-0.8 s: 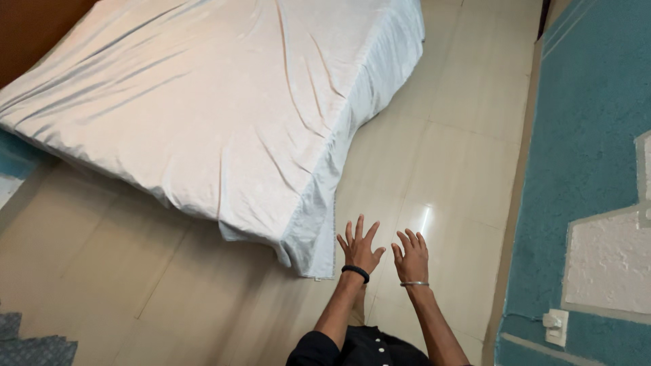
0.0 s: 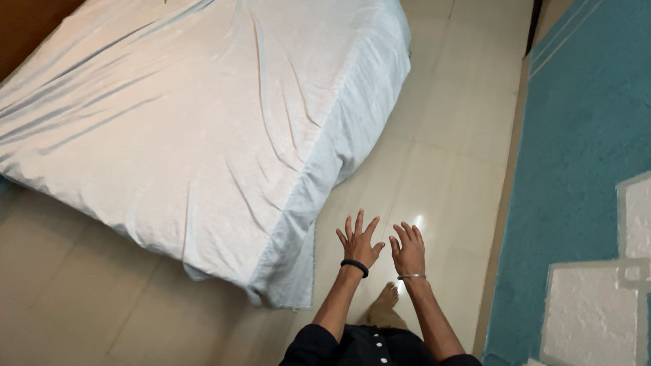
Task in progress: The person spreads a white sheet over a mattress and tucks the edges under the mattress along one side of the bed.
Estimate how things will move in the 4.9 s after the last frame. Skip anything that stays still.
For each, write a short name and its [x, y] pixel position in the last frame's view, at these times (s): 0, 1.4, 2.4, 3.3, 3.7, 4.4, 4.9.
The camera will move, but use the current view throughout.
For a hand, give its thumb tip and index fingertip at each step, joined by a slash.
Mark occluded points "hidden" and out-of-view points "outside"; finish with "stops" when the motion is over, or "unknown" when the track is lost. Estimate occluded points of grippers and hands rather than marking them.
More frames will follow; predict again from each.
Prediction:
left hand: [383, 247]/[378, 219] [426, 138]/[422, 114] [440, 83]/[435, 62] [449, 30]/[441, 10] [437, 17]/outside [435, 11]/outside [434, 22]/[414, 13]
right hand: [392, 236]/[396, 225] [432, 133]/[437, 124] [444, 76]/[446, 69] [451, 30]/[455, 20] [439, 17]/[441, 7] [432, 8]/outside [427, 17]/[421, 7]

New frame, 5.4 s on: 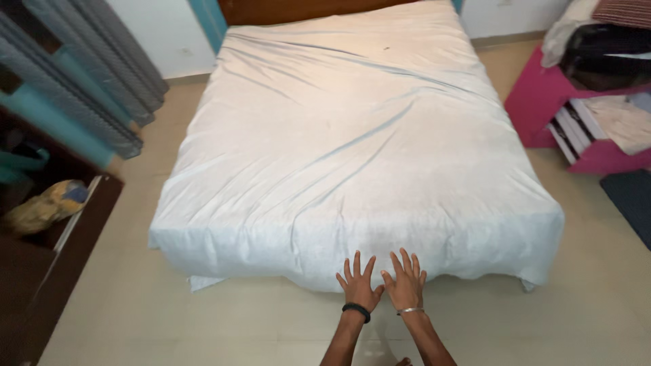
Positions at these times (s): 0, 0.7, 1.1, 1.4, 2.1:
left hand: [382, 290]/[373, 258] [355, 319]/[342, 287] [372, 332]/[362, 296] [398, 333]/[388, 298] [472, 341]/[467, 303]
right hand: [383, 273]/[392, 254] [352, 302]/[359, 280] [373, 312]/[382, 291] [399, 320]/[409, 299] [474, 329]/[487, 309]

